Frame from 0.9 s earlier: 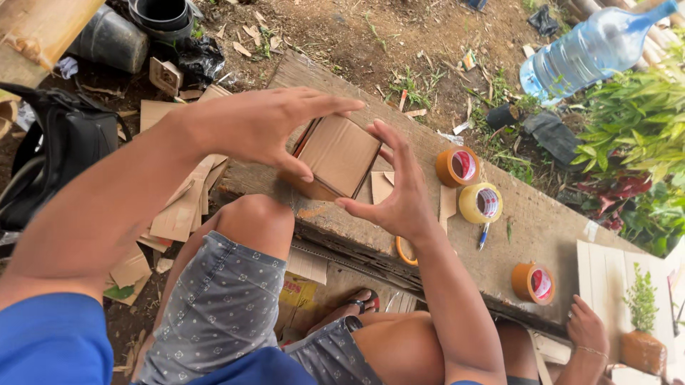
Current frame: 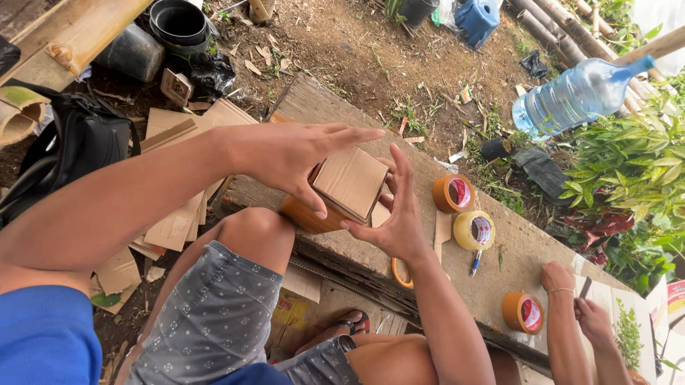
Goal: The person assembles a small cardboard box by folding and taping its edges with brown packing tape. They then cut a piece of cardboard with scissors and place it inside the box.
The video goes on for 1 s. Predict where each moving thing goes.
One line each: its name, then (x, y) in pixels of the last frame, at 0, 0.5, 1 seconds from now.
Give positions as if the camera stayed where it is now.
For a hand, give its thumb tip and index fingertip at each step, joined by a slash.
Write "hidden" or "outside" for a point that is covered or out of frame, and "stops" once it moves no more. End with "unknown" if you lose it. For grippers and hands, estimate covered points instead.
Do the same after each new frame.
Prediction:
small cardboard box: (340, 190) (355, 186) (355, 186)
left hand: (318, 220)/(383, 128) (208, 179)/(207, 171) (210, 202)/(211, 200)
right hand: (343, 224)/(394, 144) (485, 194)/(490, 187) (440, 203)/(444, 186)

